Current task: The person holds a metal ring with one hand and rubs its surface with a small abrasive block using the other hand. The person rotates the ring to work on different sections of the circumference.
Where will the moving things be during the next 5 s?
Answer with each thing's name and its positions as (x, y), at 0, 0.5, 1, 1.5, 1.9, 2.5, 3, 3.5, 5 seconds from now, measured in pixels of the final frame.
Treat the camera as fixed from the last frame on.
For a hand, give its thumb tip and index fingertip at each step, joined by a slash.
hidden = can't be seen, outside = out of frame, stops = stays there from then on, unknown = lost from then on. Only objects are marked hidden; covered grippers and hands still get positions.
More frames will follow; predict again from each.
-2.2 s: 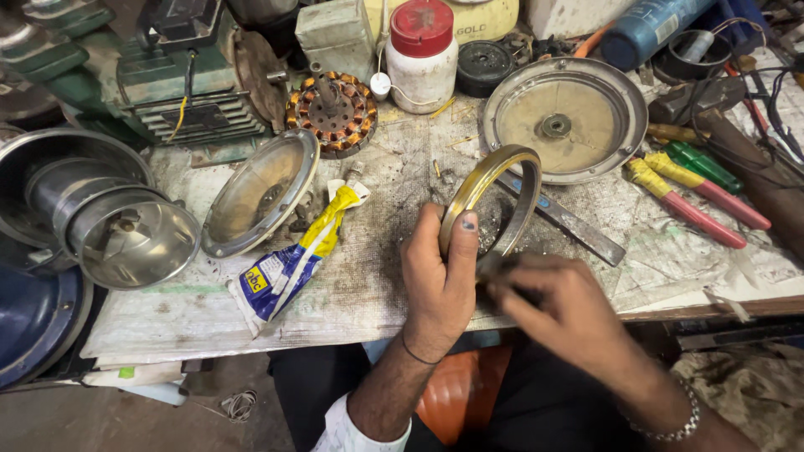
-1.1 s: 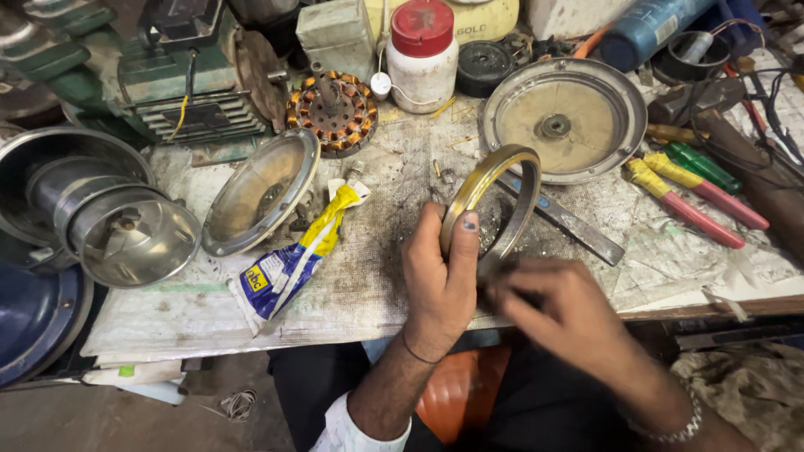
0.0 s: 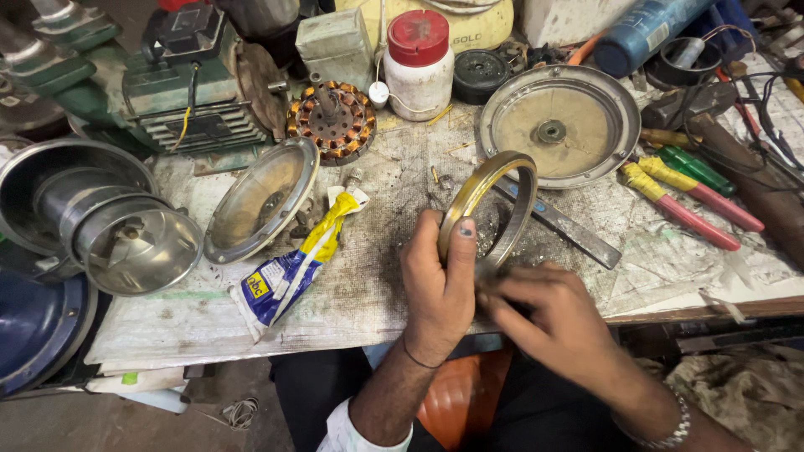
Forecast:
left hand: (468, 222)/(457, 244) (467, 225)/(455, 248) (439, 217)/(446, 230) (471, 225)/(464, 241) (466, 225)/(457, 247) (466, 227)/(461, 255) (465, 228)/(461, 255) (470, 230)/(458, 256) (454, 223)/(451, 212)

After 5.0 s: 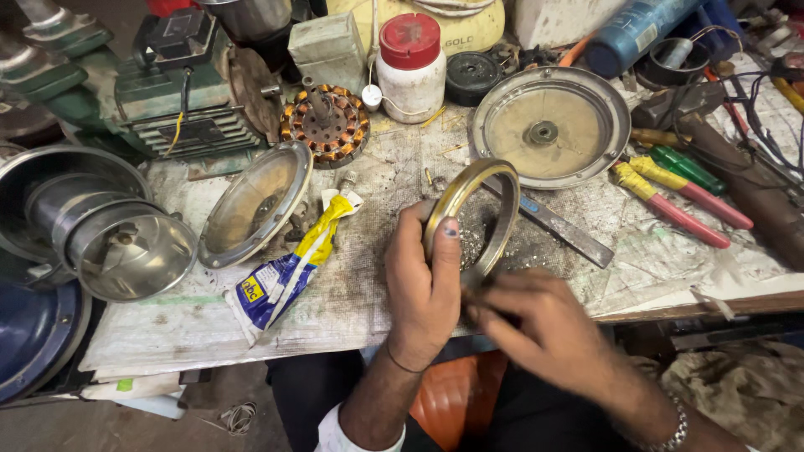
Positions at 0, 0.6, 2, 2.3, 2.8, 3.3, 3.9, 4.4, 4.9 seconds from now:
small dark abrasive block: (471, 295) (480, 289) (487, 258) (489, 258) (470, 291) (475, 273) (490, 254) (470, 286) (472, 287)
left hand: (449, 224)/(447, 214) (462, 233)/(457, 223) (457, 235)/(453, 227) (460, 237)/(454, 229) (449, 230)/(445, 224) (443, 227)/(441, 222) (441, 224)/(439, 219) (445, 230)/(443, 223) (445, 230)/(442, 227)
right hand: (479, 321)/(471, 305) (485, 319)/(483, 313) (490, 296)/(494, 284) (492, 293)/(498, 279) (480, 316)/(472, 297) (487, 305)/(484, 284) (492, 290)/(494, 265) (479, 308)/(476, 301) (477, 320)/(478, 301)

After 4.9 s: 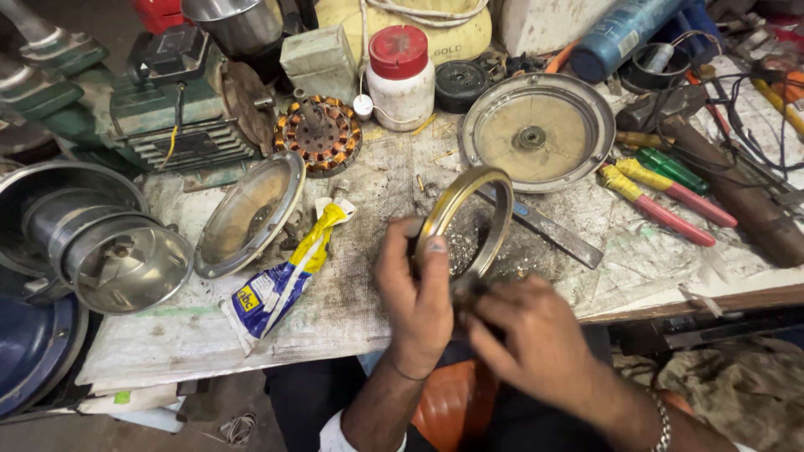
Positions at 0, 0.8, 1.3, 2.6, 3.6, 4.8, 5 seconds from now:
gold-rimmed metal ring: (464, 231) (464, 231) (469, 230) (466, 229) (446, 242) (464, 230) (466, 231)
small dark abrasive block: (467, 291) (466, 278) (468, 291) (466, 305) (456, 283) (479, 260) (463, 296)
left hand: (438, 235)/(435, 232) (443, 240)/(441, 248) (450, 236)/(446, 246) (445, 238)/(443, 247) (419, 232)/(421, 215) (441, 236)/(438, 224) (441, 238)/(438, 225)
right hand: (472, 323)/(474, 305) (477, 316)/(474, 302) (472, 314)/(476, 311) (474, 324)/(467, 314) (466, 326)/(459, 296) (485, 292)/(487, 273) (471, 317)/(469, 314)

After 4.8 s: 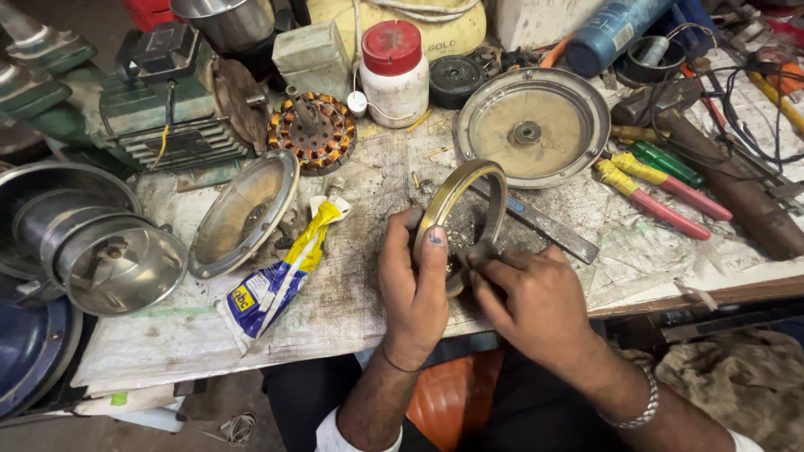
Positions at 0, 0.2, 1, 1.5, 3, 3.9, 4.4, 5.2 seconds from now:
small dark abrasive block: (476, 256) (460, 293) (459, 296) (462, 273) (467, 272) (466, 291) (477, 262) (472, 264)
left hand: (437, 233)/(434, 221) (437, 235)/(434, 222) (434, 236)/(435, 226) (419, 234)/(423, 235) (435, 236)/(441, 252) stops
right hand: (482, 288)/(483, 270) (468, 314)/(466, 311) (469, 310)/(464, 306) (471, 312)/(466, 284) (474, 300)/(478, 291) (474, 310)/(475, 304) (485, 296)/(485, 279) (478, 289)/(485, 287)

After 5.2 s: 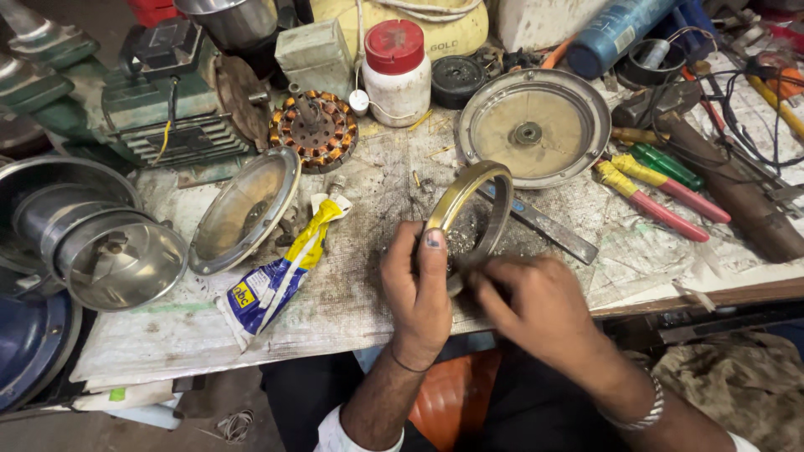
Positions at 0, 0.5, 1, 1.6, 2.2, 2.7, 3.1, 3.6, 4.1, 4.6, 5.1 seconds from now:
gold-rimmed metal ring: (466, 227) (468, 227) (444, 248) (462, 221) (459, 222) (466, 222) (460, 236) (462, 225) stops
small dark abrasive block: (471, 264) (464, 289) (447, 286) (459, 277) (454, 292) (465, 282) (453, 278) (464, 280) (480, 264) (467, 274) (461, 291)
left hand: (433, 234)/(440, 248) (437, 235)/(440, 241) (429, 241)/(434, 239) (434, 225)/(438, 243) (426, 223)/(434, 242) (441, 230)/(439, 249) (422, 236)/(431, 237) (427, 219)/(433, 244) (436, 233)/(439, 249) stops
right hand: (477, 288)/(484, 286) (469, 307)/(463, 301) (453, 325)/(452, 294) (473, 307)/(469, 295) (463, 313)/(456, 292) (473, 304)/(472, 299) (461, 313)/(457, 295) (470, 310)/(469, 293) (482, 299)/(484, 285) (476, 297)/(477, 296) (471, 312)/(468, 308)

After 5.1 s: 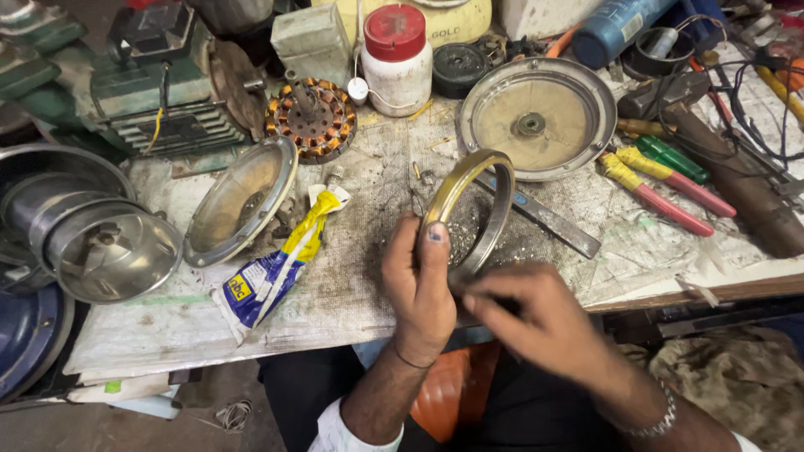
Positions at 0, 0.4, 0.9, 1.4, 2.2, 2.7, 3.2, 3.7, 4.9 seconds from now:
small dark abrasive block: (461, 285) (477, 256) (476, 252) (459, 285) (459, 289) (474, 261) (481, 248) (466, 278) (465, 274)
right hand: (471, 305)/(467, 302) (484, 285)/(490, 274) (475, 275)/(483, 275) (469, 310)/(464, 302) (467, 301)/(461, 285) (482, 289)/(486, 274) (484, 278)/(490, 270) (476, 306)/(465, 292) (472, 301)/(471, 283)

